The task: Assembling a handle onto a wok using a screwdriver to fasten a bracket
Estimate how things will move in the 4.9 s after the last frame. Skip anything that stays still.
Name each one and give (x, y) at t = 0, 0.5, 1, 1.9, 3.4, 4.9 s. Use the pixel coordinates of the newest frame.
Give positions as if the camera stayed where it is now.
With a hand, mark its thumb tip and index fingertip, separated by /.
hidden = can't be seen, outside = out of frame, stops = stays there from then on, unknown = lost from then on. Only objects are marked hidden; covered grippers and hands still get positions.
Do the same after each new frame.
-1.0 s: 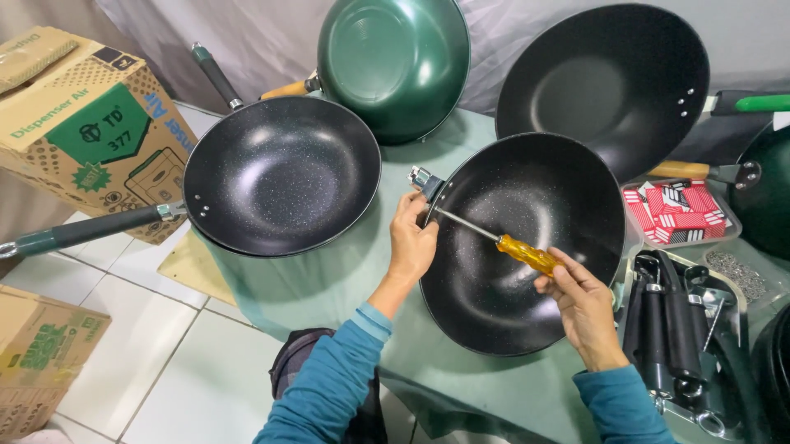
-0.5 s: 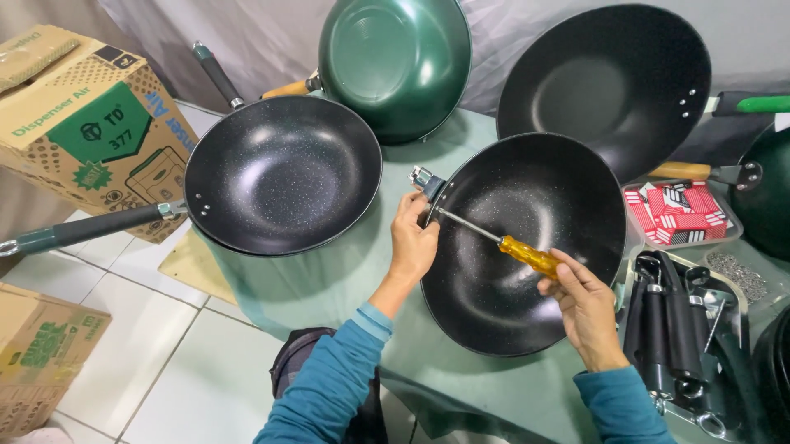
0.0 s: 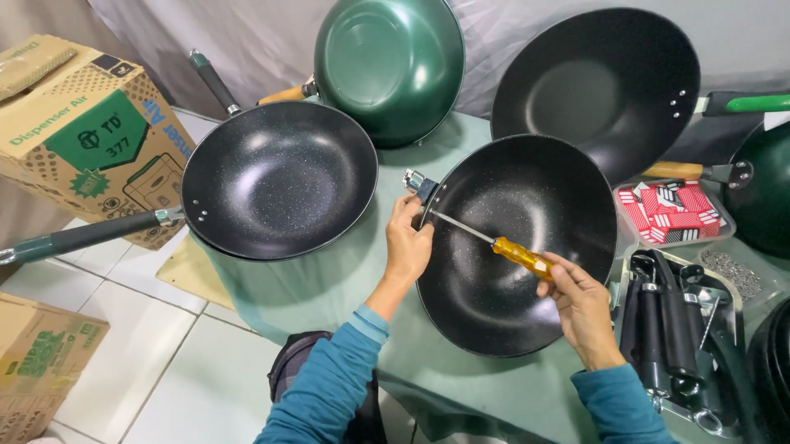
black speckled wok with metal bracket: (516, 245) (516, 246) (517, 245) (516, 245) (481, 263) (487, 271)
yellow-handled screwdriver: (500, 245) (500, 244) (500, 248) (500, 249) (582, 263) (609, 326)
left hand: (429, 226)/(432, 194) (429, 226)/(432, 195) (430, 226)/(432, 197) (430, 226)/(431, 195) (396, 229)/(391, 224) (604, 346)/(620, 356)
right hand: (554, 266)/(547, 251) (549, 271)/(547, 248) (557, 265)/(541, 253) (551, 268)/(544, 252) (648, 268)/(646, 258) (614, 358)/(605, 346)

